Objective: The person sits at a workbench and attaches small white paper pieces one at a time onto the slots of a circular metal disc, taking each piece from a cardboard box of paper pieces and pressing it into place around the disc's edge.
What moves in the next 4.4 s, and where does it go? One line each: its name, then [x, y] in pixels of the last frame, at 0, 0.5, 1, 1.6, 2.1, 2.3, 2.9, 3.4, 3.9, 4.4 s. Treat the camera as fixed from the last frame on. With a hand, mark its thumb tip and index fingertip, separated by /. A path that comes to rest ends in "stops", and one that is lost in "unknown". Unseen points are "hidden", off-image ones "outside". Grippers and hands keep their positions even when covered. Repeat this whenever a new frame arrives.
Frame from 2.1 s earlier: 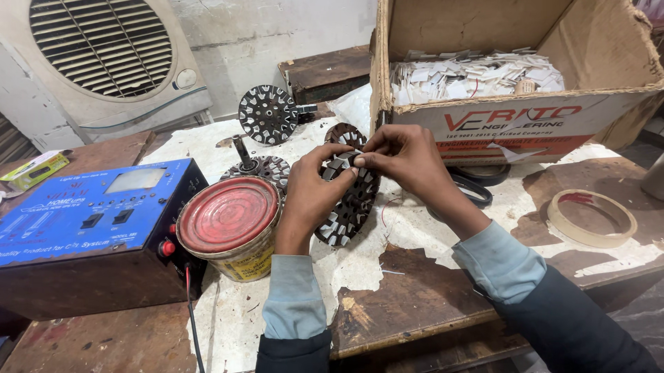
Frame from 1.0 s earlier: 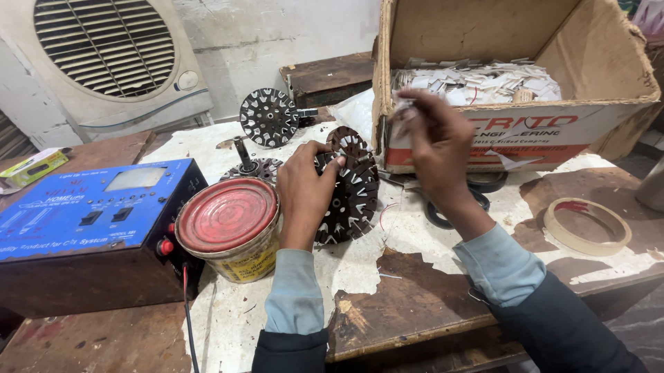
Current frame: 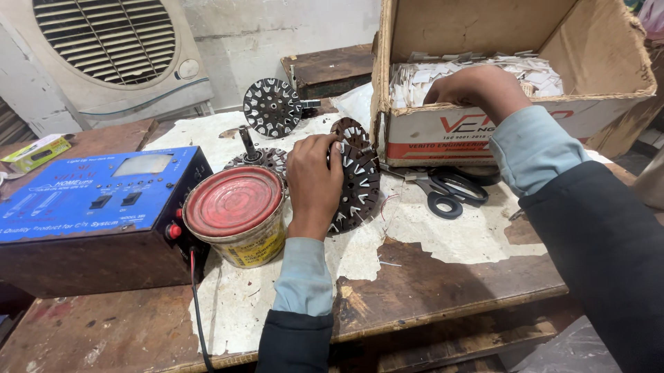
small white paper piece: hidden hidden hidden [381, 109] [353, 141] [351, 141] [357, 141] [314, 125] [312, 124] [317, 125]
left hand: [336, 145]/[335, 139] [335, 142]/[335, 140] [335, 143]/[337, 139] [340, 137]/[342, 128] [354, 144]/[354, 134] [352, 145]/[347, 136] [351, 149]/[351, 131] [308, 130]/[306, 127] [308, 129]/[304, 125] [315, 132]/[310, 125]
right hand: [440, 116]/[431, 101] [443, 106]/[429, 99] [449, 86]/[445, 77] [400, 106]/[395, 100] [363, 140]/[361, 137] [362, 146]/[359, 138] [368, 142]/[363, 137] [331, 197]/[351, 118] [337, 235]/[342, 134] [334, 232]/[342, 135]

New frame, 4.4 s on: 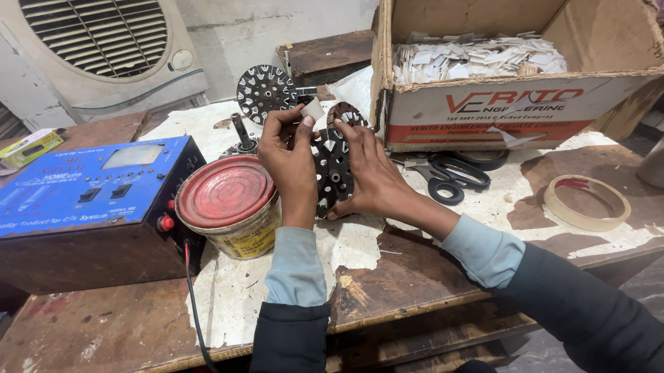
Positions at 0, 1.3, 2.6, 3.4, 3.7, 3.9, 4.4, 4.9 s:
small white paper piece: [312, 110] [302, 121] [359, 123] [359, 137] [355, 138] [351, 139] [354, 140] [365, 126]
left hand: [309, 117]/[305, 110] [301, 125]/[294, 118] [347, 129]/[347, 121] [348, 134]/[349, 133] [348, 136]/[345, 138] [341, 136]/[341, 135] [346, 137]/[346, 141] [327, 132]/[340, 116]
right hand: [332, 221]/[338, 120] [343, 206]/[327, 137] [366, 133]/[368, 110] [370, 135]/[365, 127] [365, 137]/[360, 126] [357, 156]/[352, 124] [366, 152]/[359, 126] [372, 131]/[371, 124]

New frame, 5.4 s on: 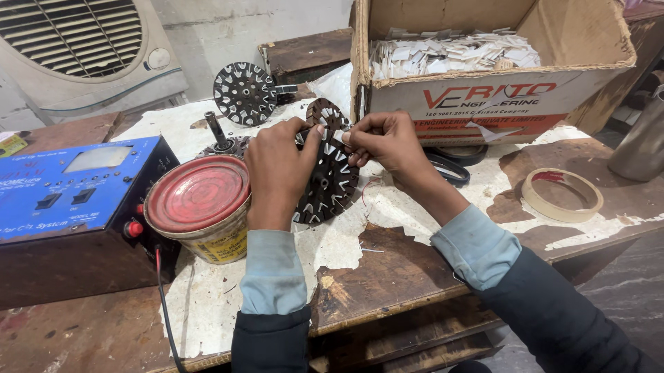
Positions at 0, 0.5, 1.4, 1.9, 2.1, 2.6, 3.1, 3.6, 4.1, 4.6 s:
small white paper piece: [340, 136] [343, 140] [347, 143] [353, 145] [351, 144] [357, 146] [341, 143] [335, 143] [343, 134] [335, 144]
left hand: [319, 127]/[307, 129] [310, 119]/[304, 127] [320, 123]/[316, 127] [324, 124]/[319, 125] [323, 126]/[320, 126] [330, 126]/[327, 129] [310, 129]/[309, 129] [311, 131]/[311, 130] [314, 133]/[311, 133] [330, 142]/[316, 124]
right hand: [348, 133]/[348, 139] [351, 137]/[351, 145] [355, 141]/[354, 147] [356, 140]/[355, 146] [355, 136]/[354, 144] [359, 140]/[360, 148] [342, 139]/[344, 146] [341, 139]/[348, 145] [345, 140]/[341, 138] [339, 148]/[330, 141]

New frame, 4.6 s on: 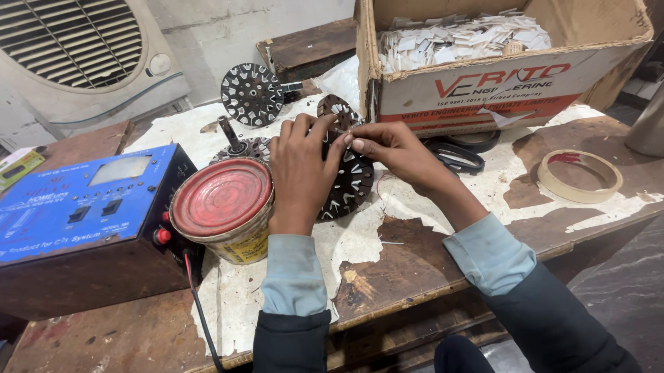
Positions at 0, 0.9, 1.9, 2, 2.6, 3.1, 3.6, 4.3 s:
left hand: [345, 139]/[330, 122] [345, 140]/[334, 129] [336, 133]/[332, 120] [335, 136]/[335, 121] [327, 137]/[328, 121] stops
right hand: [355, 145]/[344, 138] [356, 142]/[345, 135] [461, 13]/[474, 10] [461, 66]/[465, 53] [454, 72]/[446, 62] [453, 74]/[446, 62] [441, 83]/[440, 71] outside

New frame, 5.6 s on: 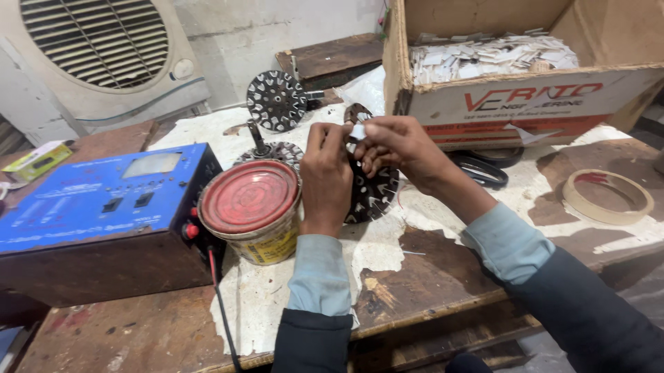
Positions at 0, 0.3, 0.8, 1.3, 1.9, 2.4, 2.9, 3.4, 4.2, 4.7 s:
slotted circular metal disc: [360, 179] [360, 179] [360, 179] [360, 179] [360, 179] [360, 179] [360, 179] [360, 179] [372, 181] [392, 195]
small white paper piece: [357, 132] [364, 137] [367, 131] [369, 136] [369, 141] [362, 138] [370, 139] [399, 151] [401, 135] [378, 108]
left hand: [342, 143]/[349, 128] [350, 142]/[357, 128] [358, 137]/[355, 134] [355, 140]/[355, 134] [357, 142]/[361, 137] [355, 148]/[355, 146] [360, 144]/[363, 142] [353, 130]/[338, 137] [367, 135]/[358, 138] [373, 135]/[367, 133]
right hand: [373, 127]/[359, 136] [372, 136]/[365, 129] [376, 138]/[371, 122] [380, 135]/[370, 125] [379, 141]/[378, 136] [379, 152]/[365, 131] [380, 150]/[375, 137] [403, 146]/[403, 152] [412, 128]/[396, 139] [388, 97]/[388, 113]

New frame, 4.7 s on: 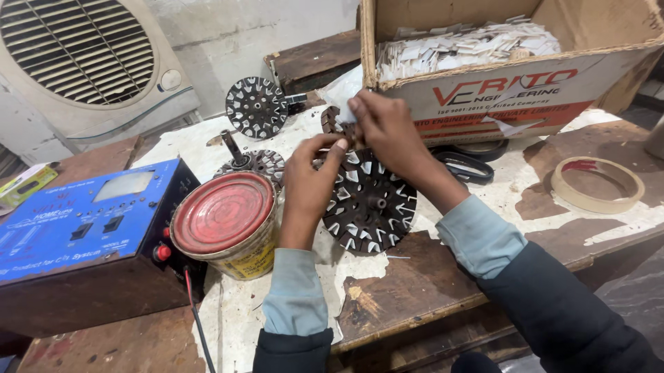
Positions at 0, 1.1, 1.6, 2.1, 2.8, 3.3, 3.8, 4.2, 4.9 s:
slotted circular metal disc: [368, 201] [345, 191] [345, 191] [345, 191] [345, 191] [345, 191] [345, 191] [345, 191] [355, 194]
small white paper piece: [348, 112] [340, 133] [330, 135] [330, 135] [335, 141] [325, 145] [327, 146] [337, 141] [344, 147]
left hand: [343, 140]/[339, 138] [321, 137]/[323, 126] [324, 144]/[318, 131] [321, 138]/[314, 136] [321, 144]/[319, 132] [320, 145]/[321, 134] [325, 146]/[326, 137] [310, 141]/[310, 126] [325, 143]/[336, 143]
right hand: [355, 100]/[359, 115] [342, 143]/[337, 121] [341, 142]/[333, 117] [341, 134]/[330, 120] [344, 148]/[339, 131] [343, 157]/[326, 136] [352, 149]/[333, 137] [343, 141]/[341, 136] [350, 142]/[355, 139]

